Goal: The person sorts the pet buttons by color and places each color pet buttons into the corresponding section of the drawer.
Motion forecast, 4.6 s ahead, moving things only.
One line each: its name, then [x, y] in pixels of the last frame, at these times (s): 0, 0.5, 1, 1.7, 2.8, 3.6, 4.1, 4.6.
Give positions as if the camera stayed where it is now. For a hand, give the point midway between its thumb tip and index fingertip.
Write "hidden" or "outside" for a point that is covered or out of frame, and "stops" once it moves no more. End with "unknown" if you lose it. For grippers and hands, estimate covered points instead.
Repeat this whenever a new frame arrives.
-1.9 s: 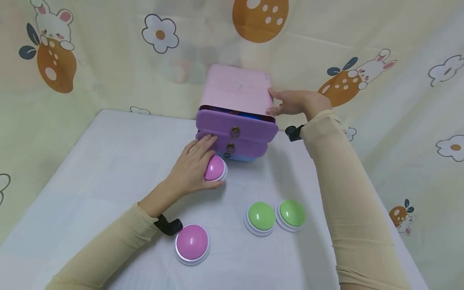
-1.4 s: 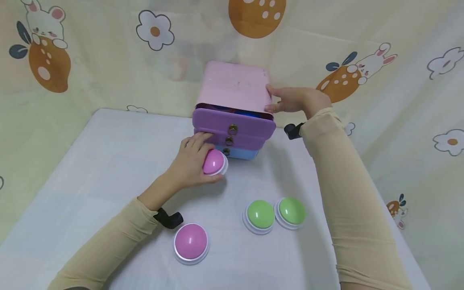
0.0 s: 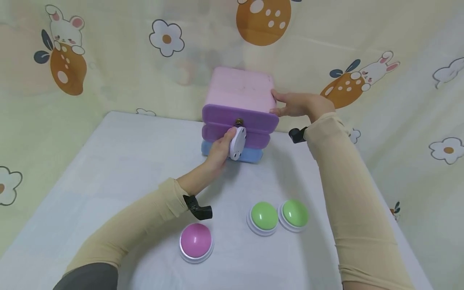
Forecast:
pink pet button: [236, 143] [238, 142] [235, 140] [236, 160] [228, 132] [227, 135] [226, 141] [229, 143]
purple drawer with brass knob: [236, 136] [236, 136] [235, 136] [235, 153] [236, 158] [236, 158] [236, 158] [235, 162]
left hand: [244, 133] [245, 131] [243, 130] [246, 148] [240, 129] [238, 133] [238, 140] [241, 142]

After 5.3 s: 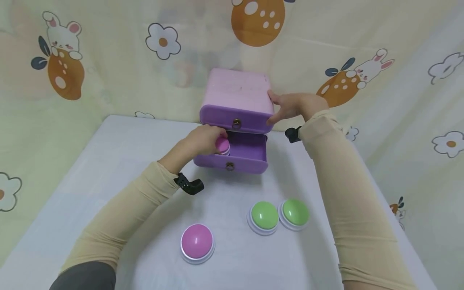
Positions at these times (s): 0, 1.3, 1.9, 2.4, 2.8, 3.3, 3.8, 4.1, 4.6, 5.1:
pink pet button: [221, 146] [227, 137] [219, 133] stops
pink pet button: [197, 242] [197, 242] [200, 244] [197, 243] [205, 229] [237, 163] [244, 144] [244, 148] [247, 148] [244, 142]
left hand: [232, 146] [233, 140] [209, 261] [212, 247] [221, 232] [250, 165] [257, 143] [258, 151] [256, 146] [244, 182]

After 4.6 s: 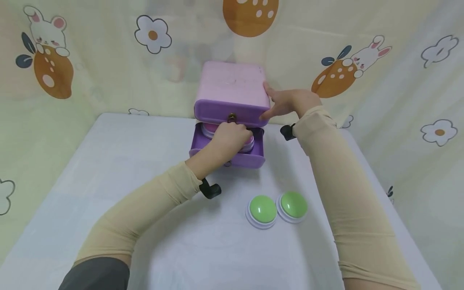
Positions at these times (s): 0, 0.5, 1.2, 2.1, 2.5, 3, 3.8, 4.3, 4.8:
purple drawer with brass knob: [228, 160] [228, 160] [228, 146] [229, 133] [230, 134] [230, 134] [230, 134] [231, 140] [228, 133]
blue drawer with brass knob: hidden hidden hidden [226, 149] [226, 148] [226, 149] [227, 150] [226, 156] [224, 159]
left hand: [252, 140] [240, 177] [232, 146] [234, 142] [233, 151] [231, 148] [237, 154] [232, 154] [229, 149]

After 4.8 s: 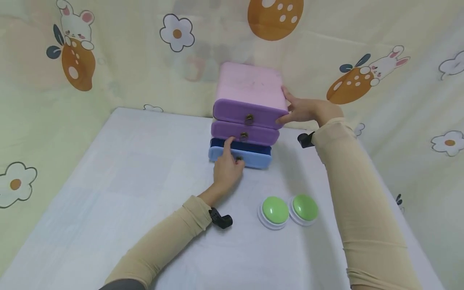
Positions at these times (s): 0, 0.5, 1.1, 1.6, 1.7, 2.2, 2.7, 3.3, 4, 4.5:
green pet button: [274, 212] [274, 212] [274, 212] [274, 212] [274, 212] [274, 212] [276, 214] [245, 147] [236, 158] [234, 156]
blue drawer with brass knob: [239, 159] [239, 161] [239, 160] [239, 166] [238, 169] [238, 169] [238, 169] [238, 169] [237, 177] [235, 181]
left hand: [244, 149] [248, 153] [236, 150] [232, 160] [231, 161] [273, 183] [286, 214] [259, 151] [248, 157] [246, 156]

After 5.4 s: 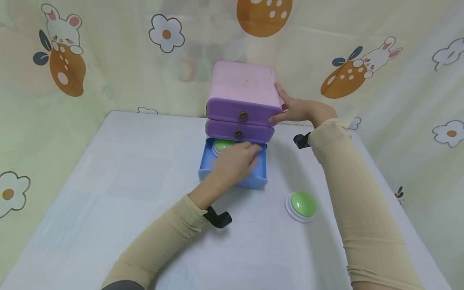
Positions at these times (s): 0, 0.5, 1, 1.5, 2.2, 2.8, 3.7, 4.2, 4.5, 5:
green pet button: [302, 205] [303, 206] [303, 206] [304, 207] [304, 210] [301, 195] [293, 180] [286, 171] [280, 165] [272, 161]
left hand: [265, 156] [312, 207] [315, 209] [315, 210] [315, 212] [312, 198] [305, 184] [298, 174] [293, 168] [285, 163]

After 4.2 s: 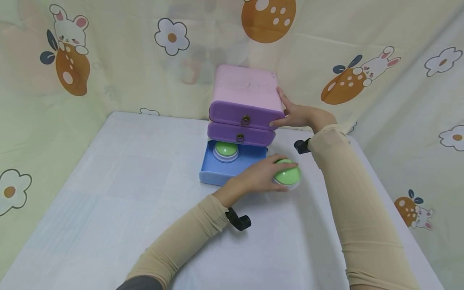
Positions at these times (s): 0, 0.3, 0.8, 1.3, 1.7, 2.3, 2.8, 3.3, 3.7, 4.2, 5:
green pet button: [286, 174] [281, 168] [273, 164] [268, 164] [262, 163] [259, 162] [255, 163] [253, 163] stops
left hand: [298, 177] [293, 171] [286, 166] [281, 165] [276, 163] [271, 161] [267, 162] [264, 161] [262, 165] [261, 164] [263, 161]

